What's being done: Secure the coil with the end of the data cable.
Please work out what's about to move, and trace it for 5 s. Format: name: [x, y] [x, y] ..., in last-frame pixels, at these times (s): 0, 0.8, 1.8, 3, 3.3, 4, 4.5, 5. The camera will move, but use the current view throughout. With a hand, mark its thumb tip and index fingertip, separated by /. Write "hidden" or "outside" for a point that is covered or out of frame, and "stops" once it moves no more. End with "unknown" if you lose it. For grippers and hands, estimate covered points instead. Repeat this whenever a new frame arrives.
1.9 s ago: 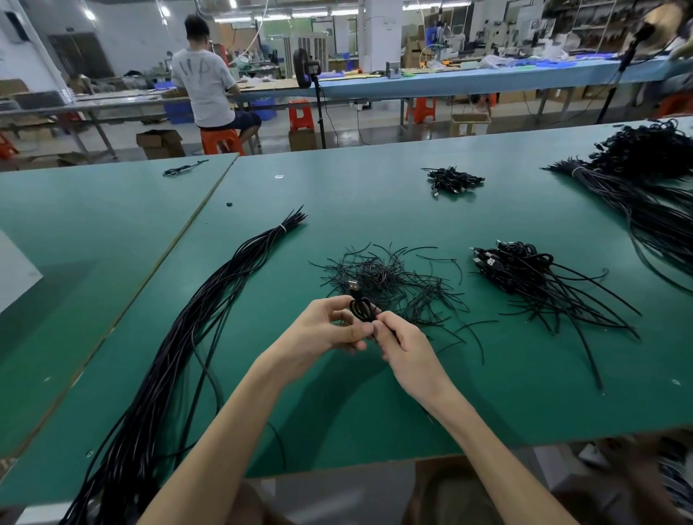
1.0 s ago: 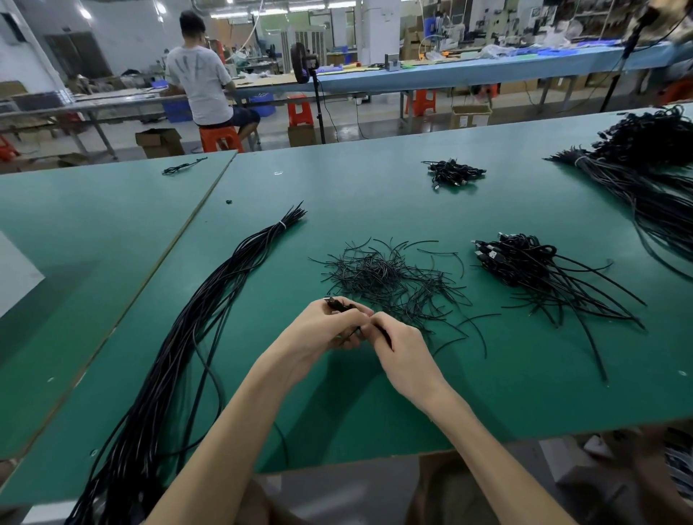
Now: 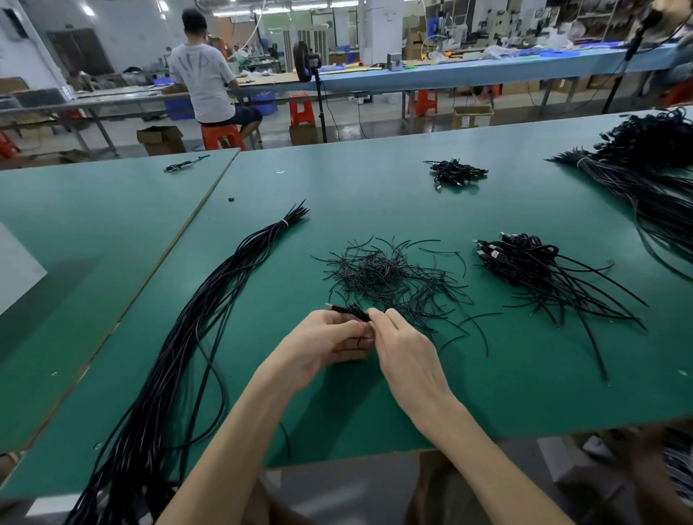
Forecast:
coiled black USB cable: [358, 314] [356, 312] [352, 313] [362, 310] [361, 312] [353, 321] [367, 310] [376, 308]
left hand: [367, 325]/[374, 330] [370, 314]/[371, 337] [356, 321]/[364, 327] [361, 320]/[364, 327] [363, 320]/[366, 325] [356, 336]/[358, 327] [362, 325]/[346, 308] [368, 325]/[358, 311]
right hand: [378, 329]/[371, 314] [374, 330]/[372, 312] [366, 326]/[363, 305] [373, 317]/[364, 301] [374, 317]/[363, 310] [363, 325]/[357, 316] [375, 312]/[371, 345] [386, 308]/[378, 340]

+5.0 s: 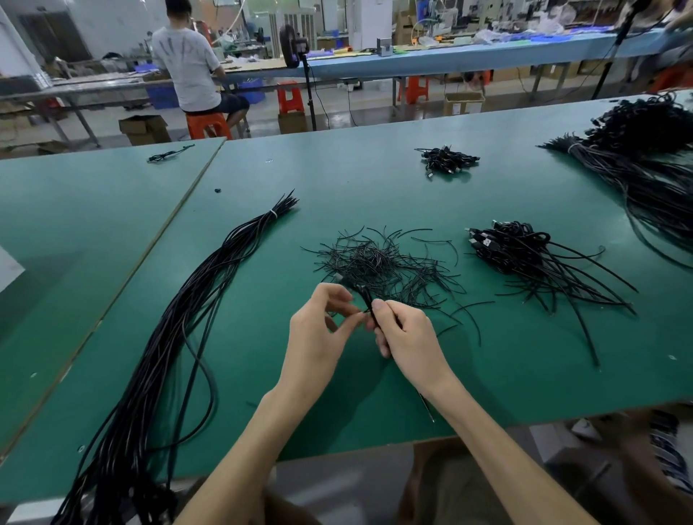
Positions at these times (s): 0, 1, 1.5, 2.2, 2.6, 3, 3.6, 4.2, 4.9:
coiled black USB cable: [367, 300] [361, 306] [357, 305] [356, 307] [354, 304] [363, 299] [350, 309] [363, 311] [372, 301]
left hand: [360, 317]/[349, 303] [360, 317]/[352, 328] [359, 312]/[359, 334] [360, 320]/[350, 340] [357, 318]/[345, 330] [366, 307]/[357, 342] [354, 324]/[359, 329] [359, 314]/[353, 323] [362, 303]/[369, 333]
right hand: [377, 299]/[370, 332] [368, 303]/[373, 343] [369, 305]/[373, 341] [366, 307]/[372, 342] [364, 308]/[372, 345] [374, 299]/[374, 333] [360, 314]/[357, 316] [370, 311]/[376, 326] [376, 301]/[374, 304]

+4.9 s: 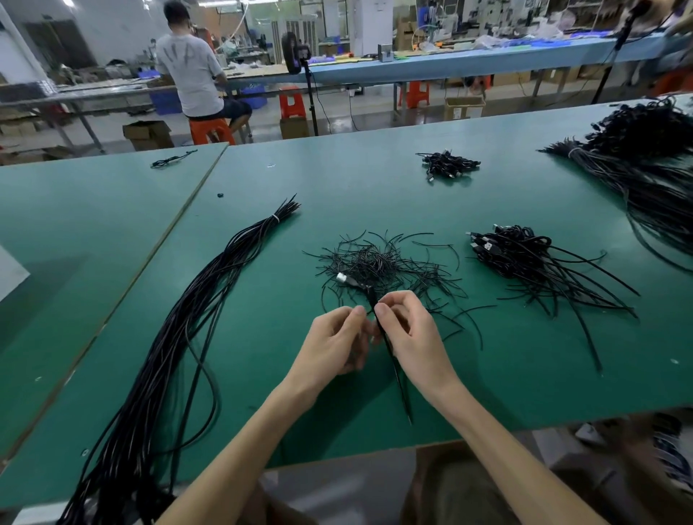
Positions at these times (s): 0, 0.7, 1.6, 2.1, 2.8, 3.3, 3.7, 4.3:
coiled black USB cable: [374, 305] [366, 312] [368, 313] [369, 312] [371, 326] [370, 315] [368, 315] [366, 320]
left hand: [363, 307]/[371, 337] [372, 322]/[370, 335] [366, 322]/[360, 335] [371, 321]/[375, 333] [368, 319]/[357, 331] [367, 309]/[368, 323] [367, 320]/[363, 328] [359, 314]/[360, 325]
right hand: [378, 305]/[376, 308] [374, 311]/[374, 314] [375, 312]/[376, 321] [373, 311]/[374, 311] [372, 313]/[375, 329] [378, 309]/[377, 322] [374, 313]/[377, 323] [357, 335]/[365, 323]

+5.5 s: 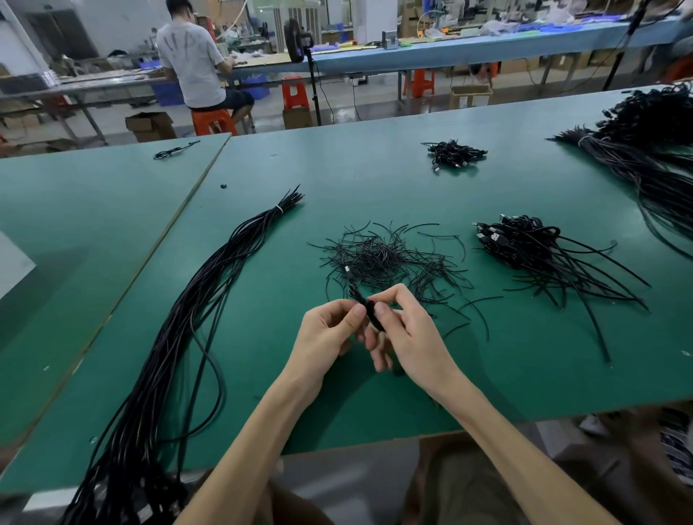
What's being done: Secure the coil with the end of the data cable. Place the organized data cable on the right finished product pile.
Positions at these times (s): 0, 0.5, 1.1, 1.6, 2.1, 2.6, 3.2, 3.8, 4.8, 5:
coiled black USB cable: [370, 312] [365, 313] [369, 310] [363, 315] [346, 300] [366, 211] [501, 265] [511, 260] [505, 258] [505, 258]
left hand: [362, 306]/[366, 324] [360, 312]/[357, 324] [365, 309]/[374, 311] [361, 316]/[360, 319] [342, 297]/[352, 300] [368, 197]/[372, 216] [485, 262]/[495, 266] [501, 279]/[492, 251] [205, 293]/[199, 267] [202, 292]/[205, 282]
right hand: [377, 304]/[372, 310] [372, 308]/[369, 319] [379, 302]/[377, 313] [372, 310]/[371, 325] [369, 305]/[369, 319] [355, 326]/[360, 332] [356, 338]/[358, 335] [358, 344]/[354, 335] [362, 318]/[356, 332] [360, 320]/[356, 335]

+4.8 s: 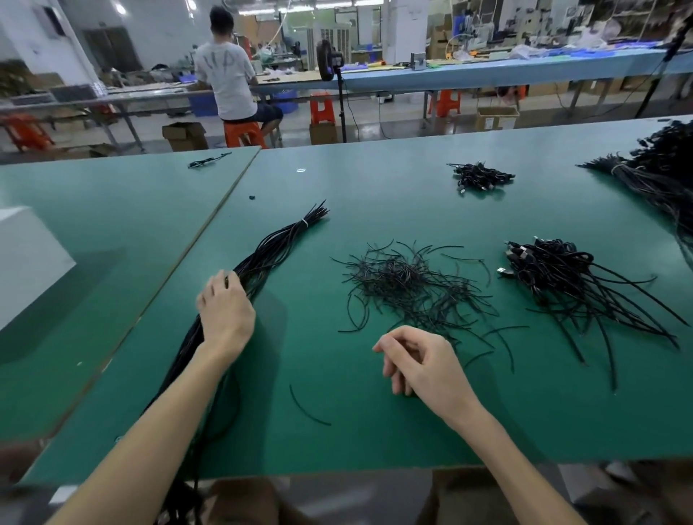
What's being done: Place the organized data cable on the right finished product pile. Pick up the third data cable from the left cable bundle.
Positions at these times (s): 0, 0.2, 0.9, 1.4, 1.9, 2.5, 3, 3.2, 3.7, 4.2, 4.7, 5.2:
black USB cable: hidden hidden [290, 274] [339, 339] [358, 327] [359, 349] [361, 361] [365, 361] [365, 379] [351, 378] [313, 376] [310, 372]
long bundle of black cables: [199, 333] [199, 333] [199, 333] [213, 327] [214, 326] [224, 316] [234, 314] [242, 317] [247, 320] [253, 317] [249, 340] [244, 338]
left hand: [230, 302]/[226, 276] [227, 300]/[231, 290] [283, 284]/[280, 287] [351, 323]/[356, 320] [341, 303]/[357, 303] [328, 265]/[324, 248] [321, 258]/[322, 243] [313, 263]/[321, 246] [301, 277]/[317, 255] [314, 267]/[315, 239] [298, 311]/[275, 284] [244, 311]/[259, 277]
right hand: [384, 339]/[377, 353] [382, 341]/[377, 356] [383, 342]/[377, 355] [374, 347]/[368, 306] [366, 357]/[361, 314] [363, 364]/[358, 337] [366, 362]/[359, 347] [369, 356]/[364, 344] [369, 368]/[363, 362] [368, 359]/[359, 344] [380, 349]/[366, 327] [395, 337]/[383, 309]

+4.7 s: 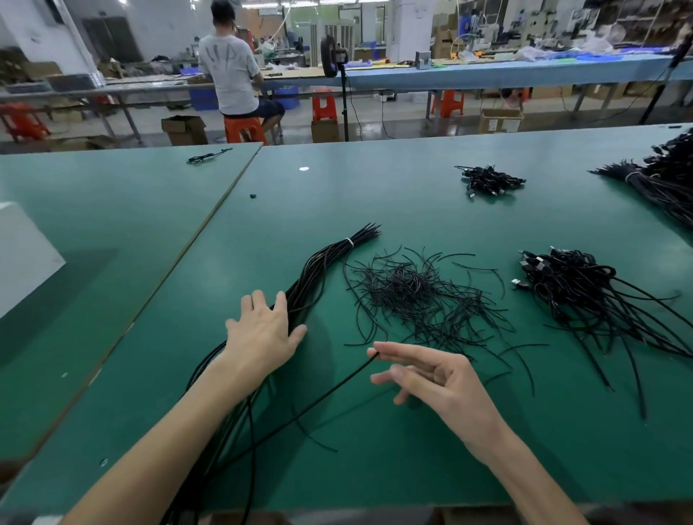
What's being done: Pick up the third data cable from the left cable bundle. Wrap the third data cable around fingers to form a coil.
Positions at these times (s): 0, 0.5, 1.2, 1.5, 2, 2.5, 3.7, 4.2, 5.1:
black USB cable: [319, 398] [316, 394] [311, 398] [326, 383] [345, 310] [385, 293] [359, 245] [326, 283] [302, 334]
long bundle of black cables: [249, 352] [243, 349] [228, 343] stops
left hand: [301, 321]/[277, 291] [243, 319]/[260, 282] [337, 392]/[321, 415] [344, 381]/[340, 397] [358, 281]/[365, 294] [375, 270]/[387, 289] [390, 327]/[407, 346] [365, 326]/[355, 309] [421, 355]/[404, 397]
right hand: [392, 370]/[378, 345] [408, 356]/[397, 326] [406, 357]/[396, 324] [390, 369]/[385, 329] [382, 371]/[385, 321] [395, 359]/[386, 376] [406, 354]/[402, 361] [413, 351]/[414, 353] [417, 343]/[394, 327]

